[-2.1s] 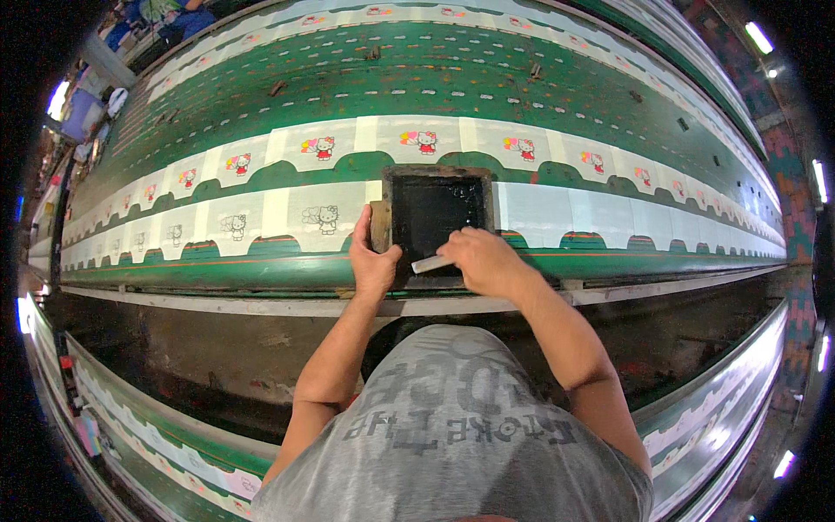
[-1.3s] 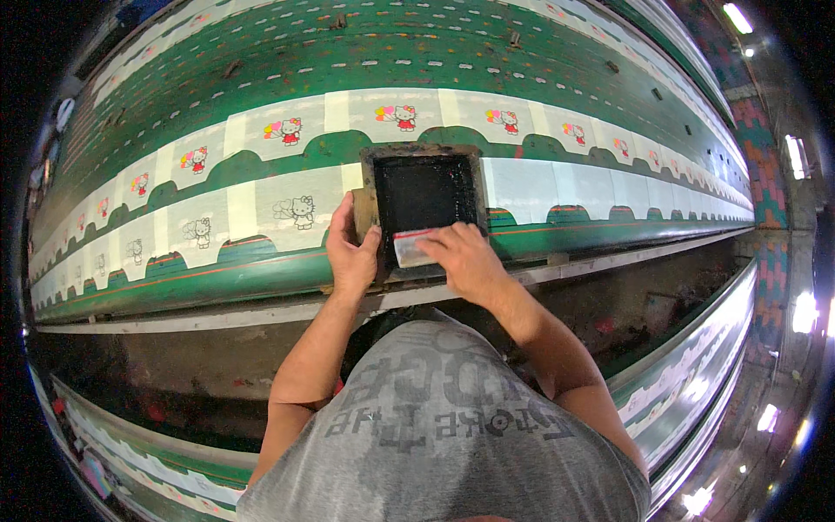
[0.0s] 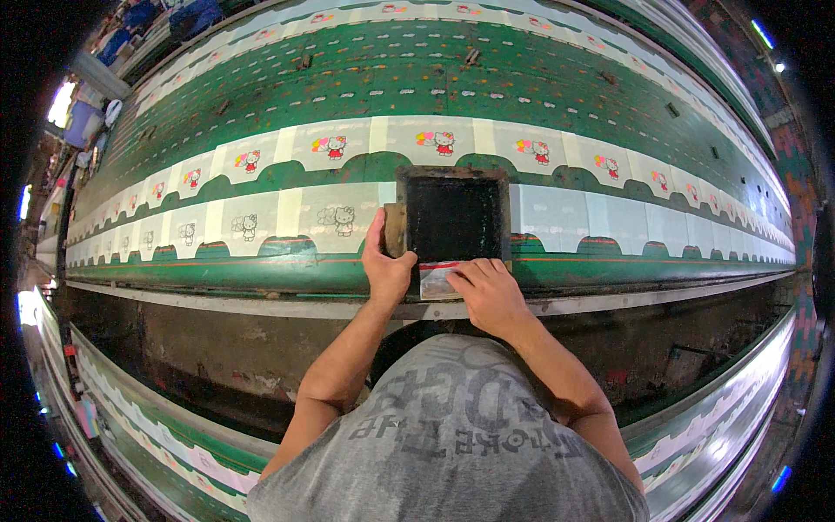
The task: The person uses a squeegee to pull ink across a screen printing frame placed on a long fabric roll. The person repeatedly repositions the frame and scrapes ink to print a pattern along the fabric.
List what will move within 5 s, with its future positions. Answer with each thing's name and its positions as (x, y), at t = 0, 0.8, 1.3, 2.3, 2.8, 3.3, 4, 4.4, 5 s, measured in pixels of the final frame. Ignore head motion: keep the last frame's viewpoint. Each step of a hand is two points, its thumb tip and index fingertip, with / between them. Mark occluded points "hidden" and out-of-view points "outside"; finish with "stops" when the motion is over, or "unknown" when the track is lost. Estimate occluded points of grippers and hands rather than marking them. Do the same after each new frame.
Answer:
square screen printing frame with black ink: (454, 224) (463, 228) (460, 222) (455, 225) (512, 225) (551, 227) (556, 234) (554, 236) (570, 224)
small squeegee with red stripe: (450, 281) (455, 213) (455, 278) (453, 278) (510, 277) (558, 281) (559, 206) (555, 237) (570, 272)
left hand: (410, 255)/(381, 209) (417, 237)/(393, 206) (421, 241)/(397, 209) (415, 249)/(388, 209) (471, 249)/(444, 204) (513, 252)/(489, 211) (515, 242)/(494, 211) (515, 246)/(494, 215) (529, 250)/(507, 208)
right hand: (469, 293)/(453, 277) (473, 227)/(450, 208) (473, 295)/(453, 275) (498, 291)/(505, 268) (554, 282)/(555, 264) (576, 300)/(578, 278) (577, 213)/(563, 201) (575, 249)/(558, 233) (585, 291)/(583, 275)

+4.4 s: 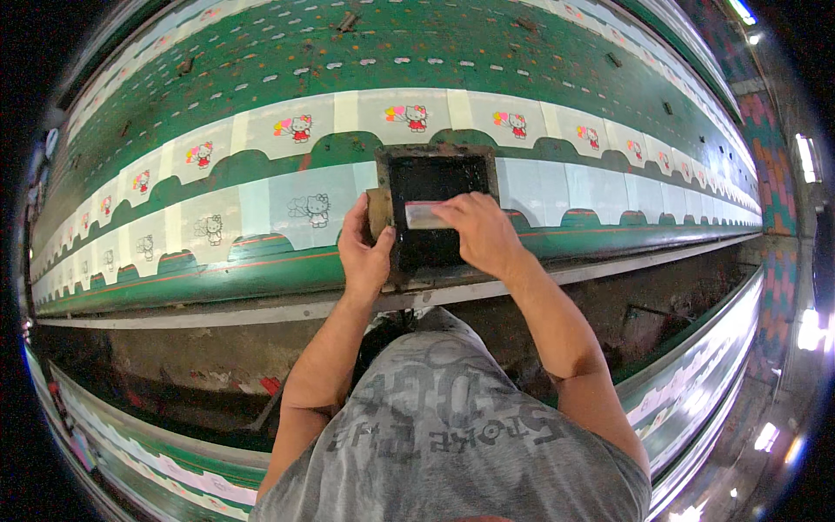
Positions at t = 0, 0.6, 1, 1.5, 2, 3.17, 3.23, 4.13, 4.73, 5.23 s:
square screen printing frame with black ink: (438, 211) (453, 198) (535, 201) (537, 203) (537, 207) (601, 208) stops
small squeegee with red stripe: (434, 214) (452, 256) (536, 252) (544, 247) (539, 175) (602, 250) (604, 250) (610, 237) (606, 180) (610, 241)
left hand: (389, 229)/(364, 196) (403, 232)/(369, 189) (487, 229)/(463, 186) (501, 225)/(474, 184) (496, 219)/(472, 187) (566, 229)/(553, 191) (569, 228)/(556, 191) (576, 222)/(560, 186) stops
right hand: (462, 226)/(437, 210) (478, 275)/(470, 258) (555, 266)/(549, 253) (560, 250)/(547, 241) (557, 187)/(538, 169) (611, 260)/(608, 249) (617, 261)/(613, 250) (622, 242)/(611, 233) (618, 191)/(605, 176) (619, 251)/(611, 236)

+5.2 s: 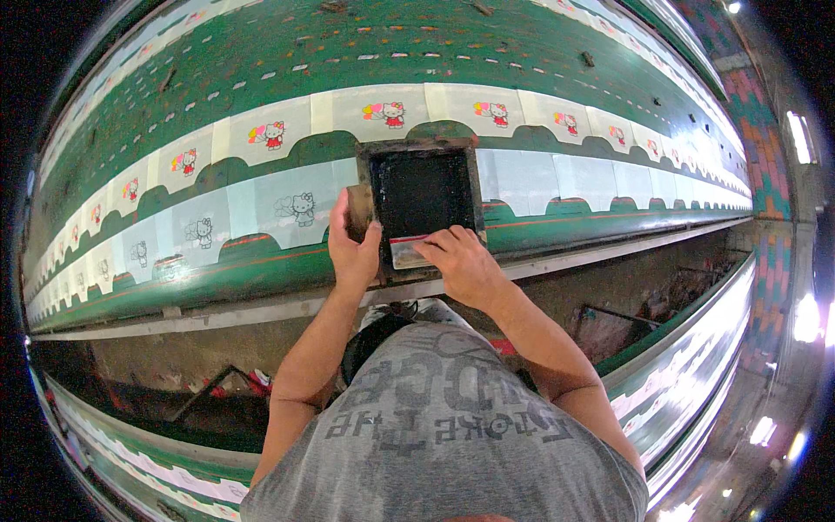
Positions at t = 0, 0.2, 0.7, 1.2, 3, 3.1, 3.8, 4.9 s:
square screen printing frame with black ink: (423, 202) (423, 200) (513, 193) (520, 193) (565, 191) (570, 191) (591, 192) (598, 192)
small squeegee with red stripe: (420, 252) (421, 253) (514, 242) (532, 240) (569, 234) (574, 234) (602, 228) (600, 228)
left hand: (375, 224)/(345, 190) (371, 226)/(340, 186) (465, 219)/(439, 178) (486, 215)/(458, 176) (527, 216)/(508, 175) (533, 216)/(514, 175) (569, 211)/(552, 174) (573, 207)/(554, 176)
right hand: (442, 265)/(418, 245) (442, 266)/(426, 250) (534, 258)/(526, 242) (545, 247)/(535, 234) (583, 247)/(579, 232) (588, 246)/(584, 232) (610, 235)/(602, 224) (611, 238)/(600, 223)

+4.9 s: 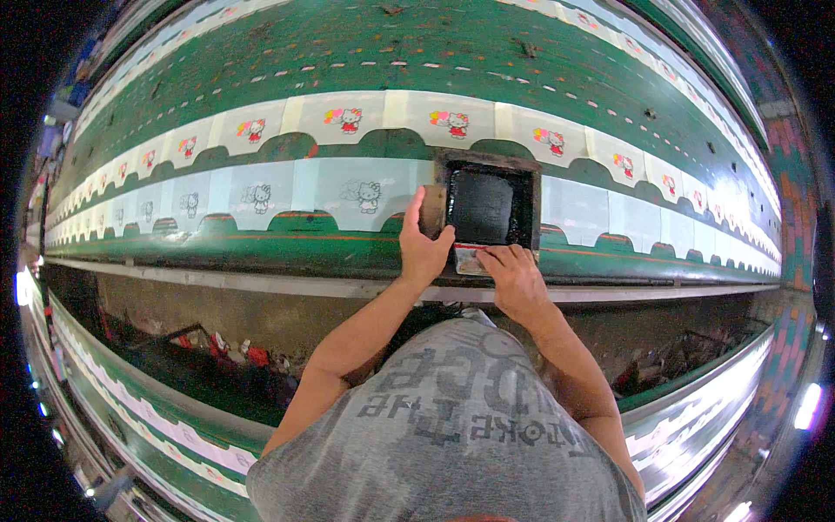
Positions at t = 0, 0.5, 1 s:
square screen printing frame with black ink: (485, 211) (539, 213) (574, 224)
small squeegee with red stripe: (481, 260) (533, 264) (580, 270)
left hand: (445, 228)/(420, 187) (490, 234)/(472, 187) (537, 240)/(522, 196)
right hand: (499, 275)/(480, 253) (548, 279)/(544, 261) (590, 281)/(584, 266)

